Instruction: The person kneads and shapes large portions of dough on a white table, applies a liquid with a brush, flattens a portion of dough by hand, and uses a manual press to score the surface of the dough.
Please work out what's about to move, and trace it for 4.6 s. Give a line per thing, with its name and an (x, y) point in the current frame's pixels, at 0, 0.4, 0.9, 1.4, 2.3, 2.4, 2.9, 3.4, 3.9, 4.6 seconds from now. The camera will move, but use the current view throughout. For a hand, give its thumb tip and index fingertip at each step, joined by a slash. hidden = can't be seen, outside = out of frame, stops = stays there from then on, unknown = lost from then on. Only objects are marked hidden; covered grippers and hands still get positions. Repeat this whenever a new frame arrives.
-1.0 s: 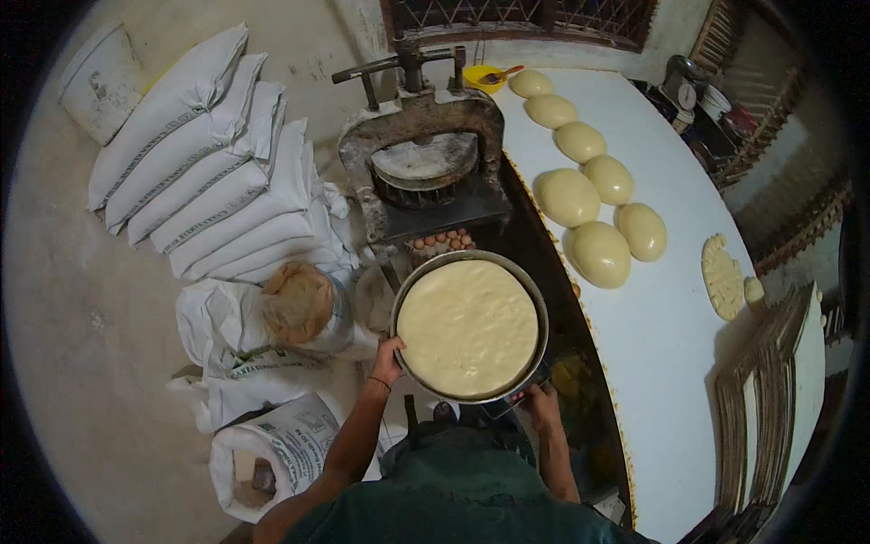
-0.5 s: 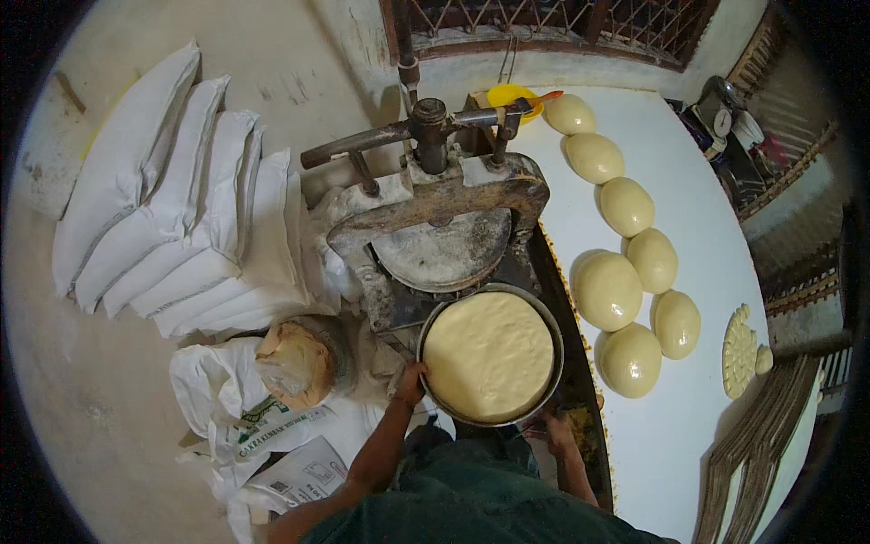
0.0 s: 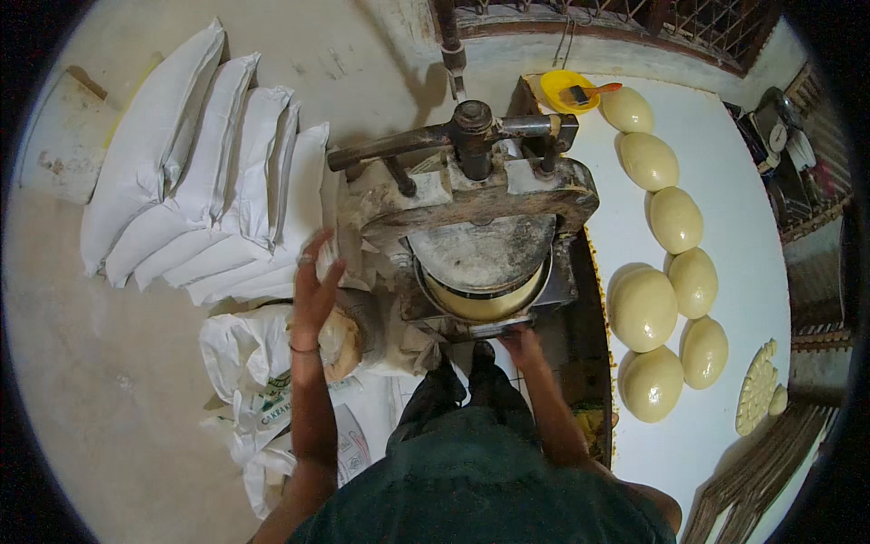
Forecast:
long metal press lever: (449, 34) (449, 34) outside (567, 392) (596, 523) (635, 529) (526, 301) (565, 293) (551, 309) outside
short metal press crossbar handle: (446, 135) (458, 135) (484, 133) (454, 123) (475, 120) (461, 99) (453, 142) (470, 151) (480, 134) (517, 128)
left hand: (341, 261)/(331, 236) (410, 173)/(399, 142) (427, 166)/(422, 144) (414, 156)/(410, 124) (396, 147)/(379, 111) (405, 128)/(392, 91) (422, 189)/(424, 156) (422, 192)/(416, 160) (432, 187)/(418, 157) (433, 180)/(425, 136)
right hand: (516, 322)/(510, 323) (601, 242)/(590, 229) unknown

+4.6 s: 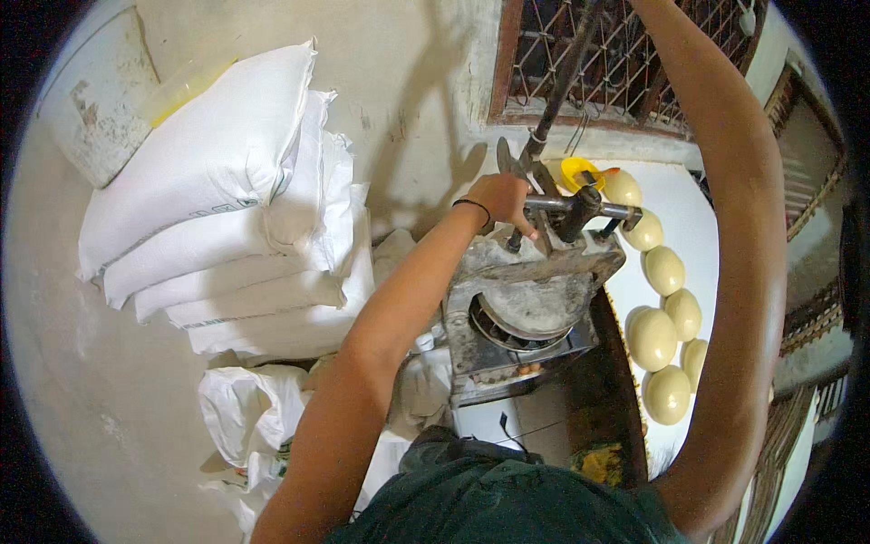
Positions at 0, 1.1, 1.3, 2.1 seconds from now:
round metal pan of dough: (517, 330) (530, 322) (520, 323) (543, 380)
long metal press lever: (572, 65) (559, 100) stops
short metal press crossbar handle: (560, 204) (485, 188) (485, 187) (500, 179)
left hand: (534, 239)/(516, 204) (507, 223)/(497, 200) (514, 222)/(503, 198) (467, 358)/(475, 368)
right hand: outside (560, 346)/(544, 354) (548, 346)/(537, 362) (589, 411)/(579, 415)

